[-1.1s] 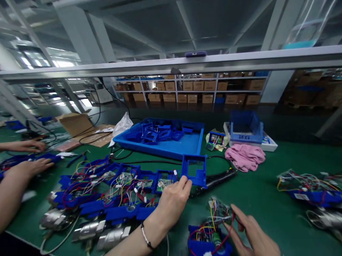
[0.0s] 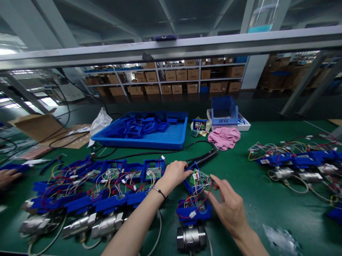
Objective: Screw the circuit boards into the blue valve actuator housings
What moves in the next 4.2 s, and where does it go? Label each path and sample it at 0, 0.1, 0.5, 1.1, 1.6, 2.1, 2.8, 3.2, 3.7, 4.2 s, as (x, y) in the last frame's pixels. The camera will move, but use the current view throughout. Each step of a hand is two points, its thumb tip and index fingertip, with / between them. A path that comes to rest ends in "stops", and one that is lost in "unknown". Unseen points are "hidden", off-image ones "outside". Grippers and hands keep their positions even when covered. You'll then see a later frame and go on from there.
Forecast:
blue plastic display frame: (192, 178) (192, 178) (193, 176) (185, 165) (192, 172) stops
left hand: (191, 170)/(187, 170) (189, 171)/(188, 170) (185, 174)/(186, 175) (179, 171)/(182, 169) (189, 180)/(189, 172) (189, 183)/(189, 175) (190, 182)/(190, 174) (191, 184)/(191, 175) (192, 186)/(191, 175) (190, 180)/(189, 175)
right hand: (209, 191)/(210, 177) (210, 191)/(211, 177) (208, 189)/(207, 175) (202, 183)/(200, 170) (200, 182)/(196, 170) (199, 183)/(195, 170) (200, 178)/(197, 170) (200, 178)/(197, 171) (199, 180)/(195, 173) (199, 180)/(193, 174)

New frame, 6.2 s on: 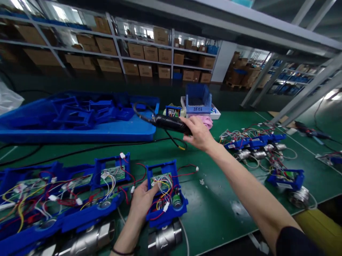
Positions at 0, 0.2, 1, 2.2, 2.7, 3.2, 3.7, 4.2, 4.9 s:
black corded electric screwdriver: (175, 125) (202, 113) (246, 148) (246, 144) (222, 134) (207, 134) (206, 134) (205, 134) (199, 147)
left hand: (164, 180)/(162, 180) (165, 180)/(163, 178) (166, 181)/(162, 176) (161, 177)/(162, 172) (153, 187)/(161, 168) (149, 192)/(161, 169) (149, 191)/(161, 169) (150, 192)/(162, 170) (159, 177)/(160, 174)
right hand: (187, 134)/(181, 119) (201, 132)/(204, 114) (230, 147)/(235, 143) (243, 137)/(243, 131) (230, 121)/(232, 117) (209, 125)/(211, 119) (207, 126)/(210, 120) (205, 126)/(207, 120) (208, 136)/(211, 125)

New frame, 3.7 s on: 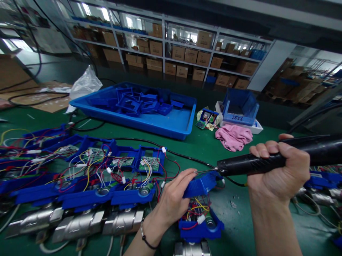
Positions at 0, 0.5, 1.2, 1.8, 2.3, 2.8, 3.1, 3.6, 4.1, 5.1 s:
blue plastic display frame: (201, 185) (202, 186) (193, 175) (191, 172) (190, 172) (187, 172) (192, 175) (192, 172) (197, 174) (197, 173)
black corded electric screwdriver: (281, 156) (279, 156) (276, 172) (265, 169) (254, 173) (243, 171) (305, 178) (315, 184) (299, 178) (279, 173)
left hand: (181, 192)/(198, 174) (182, 193)/(198, 176) (192, 181)/(192, 177) (192, 184)/(192, 179) (192, 185)/(191, 181) (192, 185)/(191, 182) (192, 183)/(190, 177) (187, 177)/(180, 163) (192, 183)/(187, 163) (192, 185)/(195, 186)
right hand: (281, 145)/(285, 139) (277, 145)/(280, 137) (289, 161)/(299, 149) (231, 161)/(238, 153) (217, 165)/(227, 161) (203, 168)/(213, 158) (257, 167)/(265, 155) (277, 175)/(284, 169) (268, 172)/(275, 166) (284, 163)/(287, 152)

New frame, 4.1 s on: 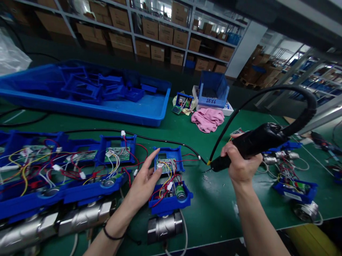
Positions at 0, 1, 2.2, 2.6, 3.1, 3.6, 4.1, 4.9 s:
black corded electric screwdriver: (248, 146) (232, 143) (224, 151) (222, 156) (221, 153) (209, 150) (265, 154) (265, 154)
left hand: (163, 167)/(159, 149) (163, 169)/(166, 169) (167, 173)/(162, 160) (167, 173)/(161, 160) (167, 173)/(162, 161) (168, 173)/(162, 160) (165, 172)/(162, 157) (157, 170)/(164, 162)
right hand: (227, 145)/(233, 139) (236, 134)/(239, 124) (224, 143)/(230, 131) (203, 151)/(212, 139) (191, 150)/(199, 143) (176, 151)/(183, 141) (252, 151)/(258, 137) (239, 152)/(244, 145)

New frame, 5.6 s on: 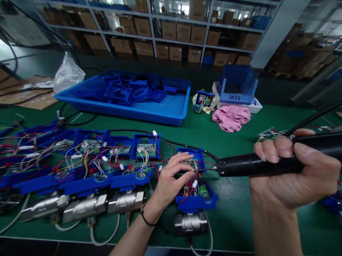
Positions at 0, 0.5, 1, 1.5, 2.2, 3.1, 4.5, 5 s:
blue plastic display frame: (191, 159) (190, 159) (191, 158) (191, 157) (190, 156) (189, 156) (190, 159) (197, 165)
black corded electric screwdriver: (281, 158) (278, 156) (278, 150) (269, 136) (254, 130) (222, 116) (203, 132) (203, 132)
left hand: (193, 172)/(195, 172) (193, 171)/(194, 172) (193, 172)/(194, 161) (189, 168)/(192, 162) (189, 167)/(192, 161) (190, 167)/(190, 163) (179, 161)/(177, 158) (181, 167)/(183, 160)
right hand: (296, 146)/(301, 136) (289, 146)/(296, 133) (281, 140)/(288, 128) (234, 135)/(240, 128) (220, 134)/(226, 129) (205, 127)/(208, 120) (200, 156)/(201, 160) (220, 175)/(213, 174)

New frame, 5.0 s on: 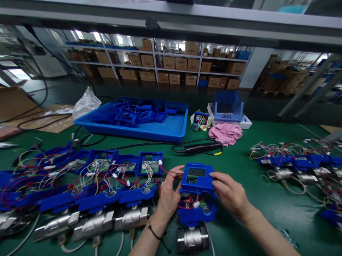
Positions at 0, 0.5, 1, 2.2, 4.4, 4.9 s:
blue plastic display frame: (197, 178) (196, 179) (196, 171) (179, 168) (148, 156) (148, 156)
steel valve with blue housing and wired circuit board: (195, 218) (195, 218) (195, 218) (178, 201) (145, 163) (145, 163)
steel valve with blue housing and green battery: (332, 219) (332, 219) (332, 219) hidden outside hidden
left hand: (183, 181)/(184, 174) (181, 181)/(180, 177) (179, 179)/(179, 173) (48, 220)/(31, 209) unknown
right hand: (218, 188)/(211, 186) (216, 194)/(209, 194) (209, 180)/(210, 170) (182, 196)/(182, 188) outside unknown

